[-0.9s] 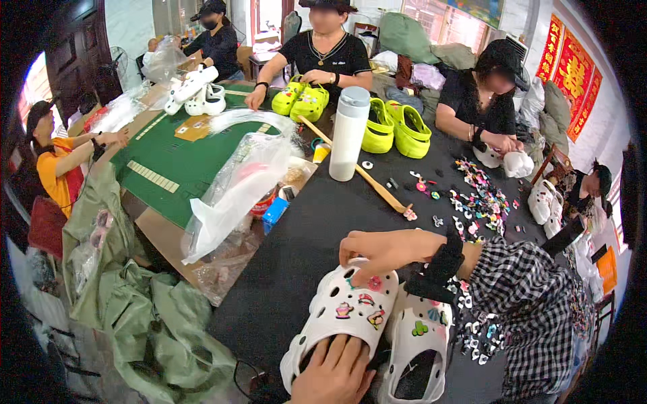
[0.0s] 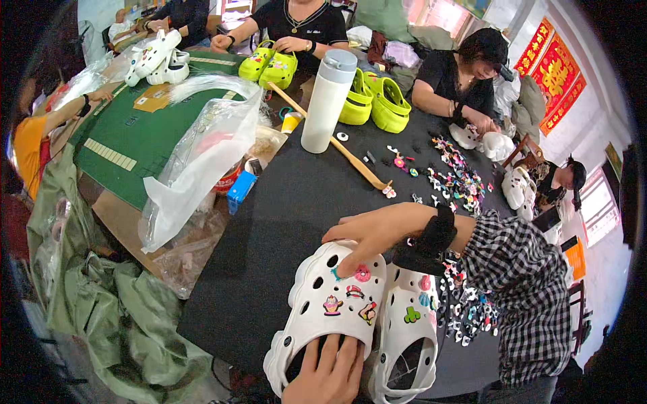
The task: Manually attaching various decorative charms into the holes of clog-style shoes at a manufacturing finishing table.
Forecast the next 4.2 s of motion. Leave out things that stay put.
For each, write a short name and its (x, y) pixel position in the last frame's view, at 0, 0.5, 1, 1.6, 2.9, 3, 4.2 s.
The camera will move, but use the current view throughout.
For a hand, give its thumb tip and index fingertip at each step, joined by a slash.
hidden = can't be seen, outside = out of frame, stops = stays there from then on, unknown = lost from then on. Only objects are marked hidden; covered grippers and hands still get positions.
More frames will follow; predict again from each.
white clog with pink and teal charms: (326, 313) (303, 292) (309, 305) (310, 313) (303, 327) (303, 327) (291, 318)
teal shoe charm: (336, 273) (355, 264) (360, 282) (374, 292) hidden hidden hidden
left hand: (357, 374)/(357, 346) (325, 363)/(326, 347) (358, 373)/(338, 345) (358, 328)/(350, 307) (335, 344)/(335, 330) (334, 344)/(334, 330) (308, 347)/(316, 332)
right hand: (341, 276)/(333, 249) (362, 273)/(349, 222) (377, 288)/(354, 230) (384, 298)/(387, 281) (380, 305)/(367, 270) (380, 303)/(367, 269) (370, 292)/(361, 264)

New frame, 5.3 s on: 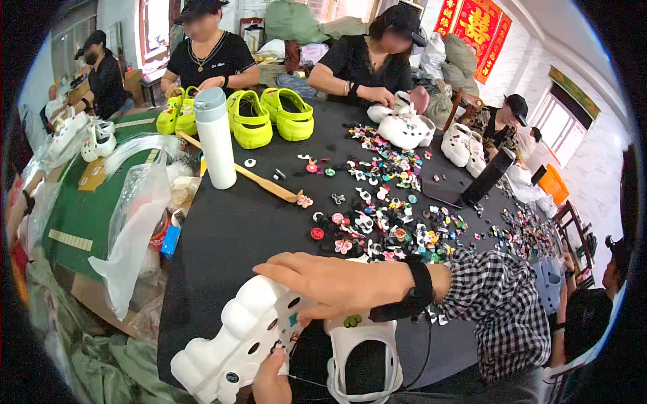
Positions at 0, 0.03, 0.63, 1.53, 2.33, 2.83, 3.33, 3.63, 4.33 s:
white clog with pink and teal charms: (246, 338) (245, 339) (246, 342) (242, 331) (263, 320) (260, 316) (267, 332) (270, 332) (213, 331)
white clog with cactus charm: (362, 345) (362, 345) (362, 345) (362, 345) (362, 345) (362, 345) (362, 345) (362, 345) (319, 348)
teal shoe charm: (293, 319) (292, 320) (291, 314) (288, 307) (270, 286) (266, 271) (256, 287) (254, 287) hidden
left hand: (280, 363)/(284, 342) (280, 364)/(283, 342) (284, 363)/(276, 343) (281, 348)/(274, 329) (241, 390)/(249, 355) (144, 366)/(136, 339) (214, 374)/(221, 353) (231, 377)/(229, 354) (184, 380)/(180, 358)
right hand: (306, 315)/(262, 271) (304, 314)/(260, 272) (295, 300)/(263, 267) (299, 308)/(265, 262) outside/(317, 386) outside/(320, 393) (303, 400)/(275, 381) outside/(280, 398) (232, 332)/(238, 306)

